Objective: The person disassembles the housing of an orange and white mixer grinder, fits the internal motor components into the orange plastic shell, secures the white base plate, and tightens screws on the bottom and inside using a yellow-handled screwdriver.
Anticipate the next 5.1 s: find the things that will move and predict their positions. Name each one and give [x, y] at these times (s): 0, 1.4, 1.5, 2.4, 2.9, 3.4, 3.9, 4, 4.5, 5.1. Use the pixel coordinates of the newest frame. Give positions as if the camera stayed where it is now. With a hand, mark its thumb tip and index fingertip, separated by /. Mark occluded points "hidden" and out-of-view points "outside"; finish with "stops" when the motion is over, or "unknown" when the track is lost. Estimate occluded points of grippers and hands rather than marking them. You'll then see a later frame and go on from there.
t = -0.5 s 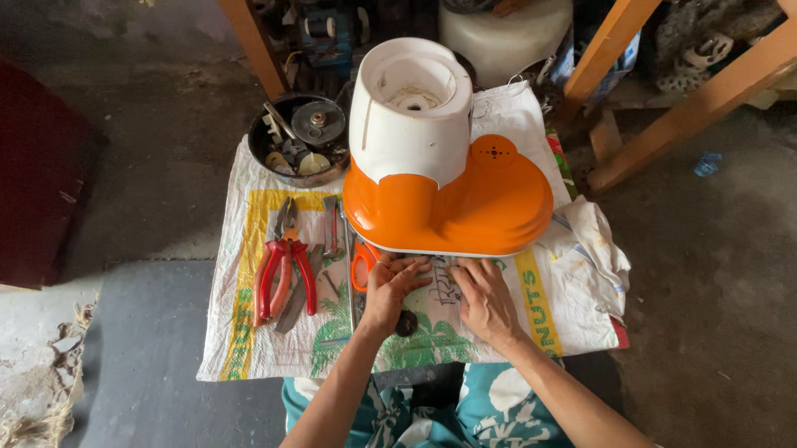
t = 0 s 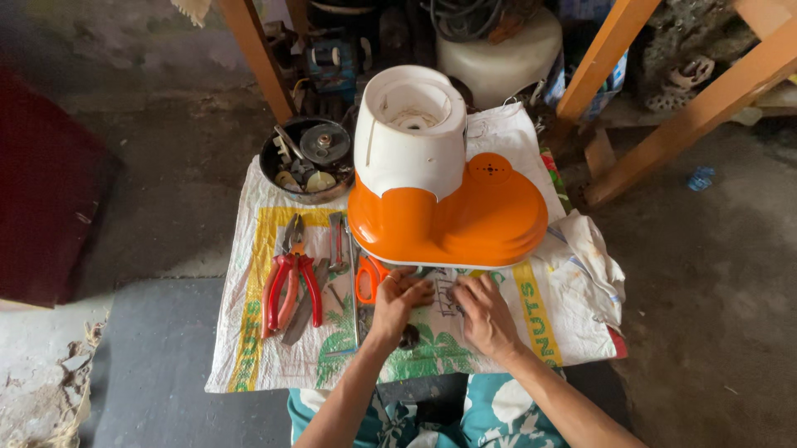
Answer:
orange and white mixer grinder housing: [433, 193] [432, 206] [432, 207] [483, 213] [460, 189] [439, 185] [448, 180] [444, 178] [439, 180] [430, 190]
yellow-handled screwdriver: hidden hidden hidden [387, 108] [347, 160] hidden [541, 262] [542, 268] [513, 336] [513, 336]
left hand: [423, 279]/[418, 268] [437, 219]/[386, 93] [435, 222]/[386, 95] [420, 173]/[382, 90] [399, 132]/[366, 65] [441, 143]/[376, 53] [454, 221]/[361, 178] [451, 228]/[359, 194] [433, 237]/[348, 218] [418, 208]/[379, 149]
right hand: [468, 302]/[453, 291] [531, 124]/[584, 75] [514, 113]/[567, 70] [368, 130]/[380, 115] [338, 171]/[349, 145] [678, 30]/[653, 48] [573, 223]/[568, 229] [576, 243]/[573, 250] [529, 180]/[554, 170] [472, 274]/[526, 265]

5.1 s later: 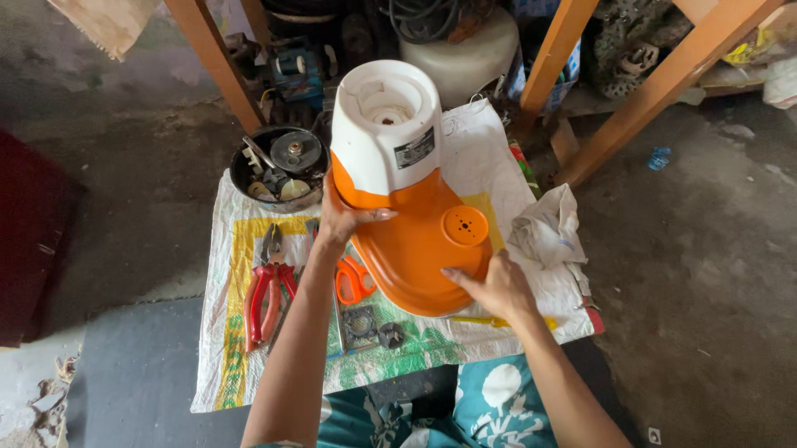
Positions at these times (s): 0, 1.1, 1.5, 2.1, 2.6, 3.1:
left hand: [389, 217]/[348, 163] [390, 230]/[361, 204] [345, 237]/[347, 230] [347, 291]/[346, 260] [375, 314]/[352, 280] [315, 248]/[310, 236]
right hand: [447, 276]/[498, 263] [437, 266]/[458, 222] [441, 261]/[461, 228] [468, 250]/[478, 236] [472, 245]/[472, 238] [475, 248]/[474, 243]

